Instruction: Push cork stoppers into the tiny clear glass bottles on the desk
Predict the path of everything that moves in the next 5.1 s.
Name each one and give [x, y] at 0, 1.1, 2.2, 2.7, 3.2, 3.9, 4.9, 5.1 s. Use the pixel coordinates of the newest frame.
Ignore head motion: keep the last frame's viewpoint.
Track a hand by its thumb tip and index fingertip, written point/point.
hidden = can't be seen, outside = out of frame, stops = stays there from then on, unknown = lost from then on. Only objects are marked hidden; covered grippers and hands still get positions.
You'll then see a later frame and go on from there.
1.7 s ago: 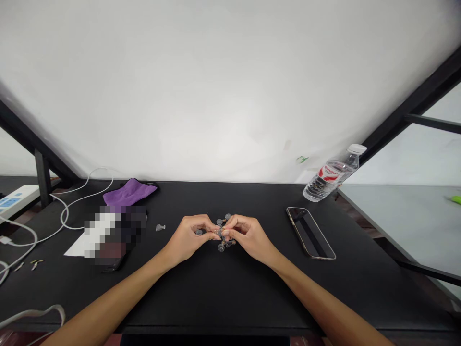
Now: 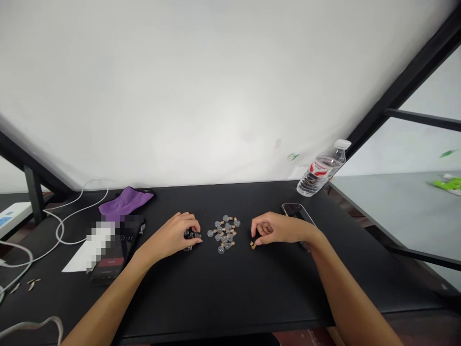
tiny clear glass bottle: [197, 235] [217, 228] [218, 231] [221, 234] [218, 237] hidden hidden hidden
tiny clear glass bottle: hidden hidden hidden hidden hidden [191, 238] [207, 228] [217, 235]
small cork stopper: [252, 244] [221, 228] [223, 230] [225, 232] [223, 236] hidden hidden hidden
small cork stopper: hidden hidden hidden hidden hidden [251, 243] [245, 241] [233, 237]
left hand: [202, 239]/[199, 235] [217, 230]/[220, 224] [219, 235]/[222, 226] [221, 237]/[223, 230] [216, 242]/[220, 235] [196, 227]/[197, 223] [208, 227]/[207, 226] [217, 235]/[215, 234]
right hand: [255, 244]/[255, 240] [224, 230]/[225, 231] [225, 231]/[226, 232] [227, 233]/[229, 233] [226, 226]/[224, 220] [247, 234]/[245, 234] [245, 239]/[249, 242] [237, 238]/[237, 239]

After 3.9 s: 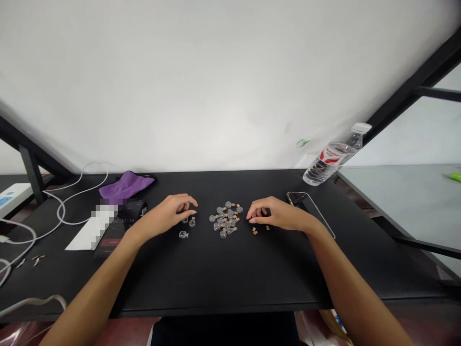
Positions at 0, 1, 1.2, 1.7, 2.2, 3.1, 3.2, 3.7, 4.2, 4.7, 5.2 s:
tiny clear glass bottle: [192, 222] [209, 213] [219, 220] [222, 220] [223, 223] [212, 210] hidden hidden hidden hidden hidden
tiny clear glass bottle: [184, 235] [184, 235] [184, 235] [184, 235] [184, 235] [184, 235] [184, 235] [184, 235] [218, 219] [225, 222] [224, 221]
small cork stopper: [254, 229] [248, 226] [235, 222] [226, 220] [227, 222] hidden hidden hidden hidden hidden hidden
small cork stopper: [255, 233] [255, 233] [255, 233] [255, 233] [255, 233] [255, 233] [255, 233] [256, 235] [242, 219] [229, 222] [228, 222]
left hand: [197, 211]/[199, 208] [210, 211]/[208, 211] [220, 220]/[217, 219] [221, 222]/[224, 218] [222, 225]/[229, 223] [212, 211]/[214, 206] [213, 212]/[215, 207] [190, 245]/[185, 229] [219, 223]/[220, 218] [226, 225]/[229, 220] [225, 227]/[225, 220]
right hand: [250, 220]/[248, 220] [248, 225]/[251, 228] [239, 223]/[239, 224] [229, 221]/[227, 221] [228, 223]/[227, 224] [241, 198]/[239, 206] [241, 198]/[240, 206] [256, 239]/[251, 230] [243, 224]/[244, 223] [230, 226]/[231, 224] [229, 225]/[231, 225]

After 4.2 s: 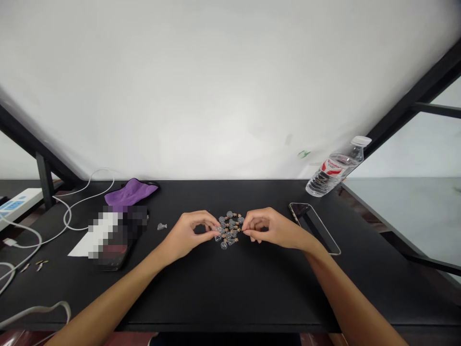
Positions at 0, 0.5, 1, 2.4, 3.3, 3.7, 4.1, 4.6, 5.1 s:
tiny clear glass bottle: [218, 230] [225, 233] [224, 233] [223, 218] hidden hidden hidden hidden hidden
tiny clear glass bottle: [162, 227] [162, 227] [162, 227] [162, 227] [169, 225] [172, 224] [207, 217] [210, 212] [196, 210]
small cork stopper: [243, 230] [230, 233] [229, 232] [226, 219] hidden hidden hidden hidden hidden
small cork stopper: [272, 241] [272, 241] [272, 241] [272, 241] [272, 241] [266, 237] [242, 219] [235, 211] [234, 211]
left hand: [220, 233]/[220, 228] [226, 236]/[229, 231] [225, 238]/[226, 231] [221, 222]/[221, 217] [183, 216]/[183, 205] [171, 225]/[175, 224] [208, 218]/[210, 212] [212, 214]/[211, 211] [195, 212]/[199, 209]
right hand: [244, 235]/[245, 234] [231, 237]/[231, 235] [230, 235]/[231, 236] [227, 220]/[226, 219] [257, 230]/[260, 228] [261, 237]/[265, 238] [240, 220]/[242, 221] [235, 210]/[237, 212] [234, 212]/[236, 215]

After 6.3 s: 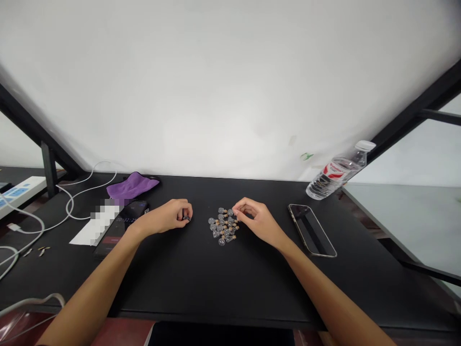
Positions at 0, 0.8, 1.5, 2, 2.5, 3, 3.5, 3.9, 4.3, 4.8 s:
tiny clear glass bottle: [171, 211] [162, 209] stops
tiny clear glass bottle: [187, 217] [221, 219] [222, 221] [221, 218] [222, 212] hidden hidden hidden hidden hidden
small cork stopper: [234, 210] [226, 219] [227, 222] [225, 219] hidden hidden hidden hidden hidden hidden
left hand: [186, 222]/[189, 222] [224, 222]/[224, 217] [225, 226]/[222, 224] [222, 223]/[223, 219] [217, 214]/[220, 213] [216, 207]/[218, 212] [215, 209]/[215, 216] [215, 209]/[216, 216] [214, 207]/[214, 215] [213, 206]/[217, 206]
right hand: [234, 210]/[235, 213] [226, 223]/[226, 220] [228, 221]/[226, 222] [226, 219]/[226, 219] [239, 202]/[235, 203] [213, 248]/[215, 203] [215, 244]/[213, 209] [215, 242]/[212, 209] [207, 243]/[209, 207] [218, 208]/[211, 202]

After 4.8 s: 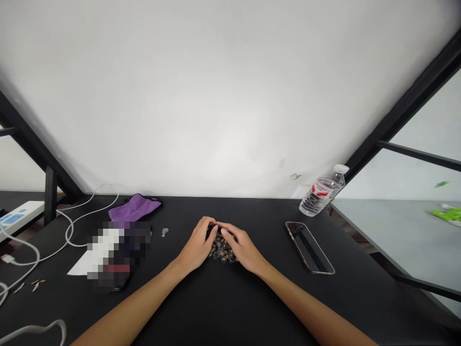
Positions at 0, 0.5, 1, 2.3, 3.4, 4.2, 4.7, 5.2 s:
left hand: [217, 227]/[220, 226] [220, 231]/[224, 221] [219, 230]/[224, 222] [218, 227]/[223, 221] [229, 263]/[233, 233] [225, 257]/[230, 234] stops
right hand: [222, 229]/[214, 222] [230, 217]/[218, 219] [228, 218]/[217, 219] [229, 220]/[219, 217] [231, 219]/[221, 220] [236, 221]/[236, 230] stops

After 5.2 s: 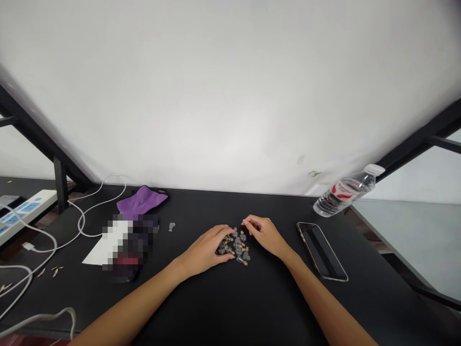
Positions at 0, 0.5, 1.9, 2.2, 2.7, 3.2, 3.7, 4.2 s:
pile of tiny corked glass bottles: [234, 247] [234, 246] [221, 245] [223, 245] [229, 245] stops
left hand: [234, 257]/[239, 233] [233, 255]/[238, 234] [204, 205]/[209, 202] [209, 209]/[211, 204] [220, 235]/[222, 219] [220, 245]/[224, 224] [228, 261]/[228, 228] [228, 263]/[228, 230]
right hand: [244, 221]/[243, 229] [248, 268]/[235, 223] [225, 225]/[221, 212] [230, 219]/[225, 209] [249, 214]/[234, 209] [246, 215]/[231, 213] [241, 215]/[234, 218] [239, 221]/[233, 226]

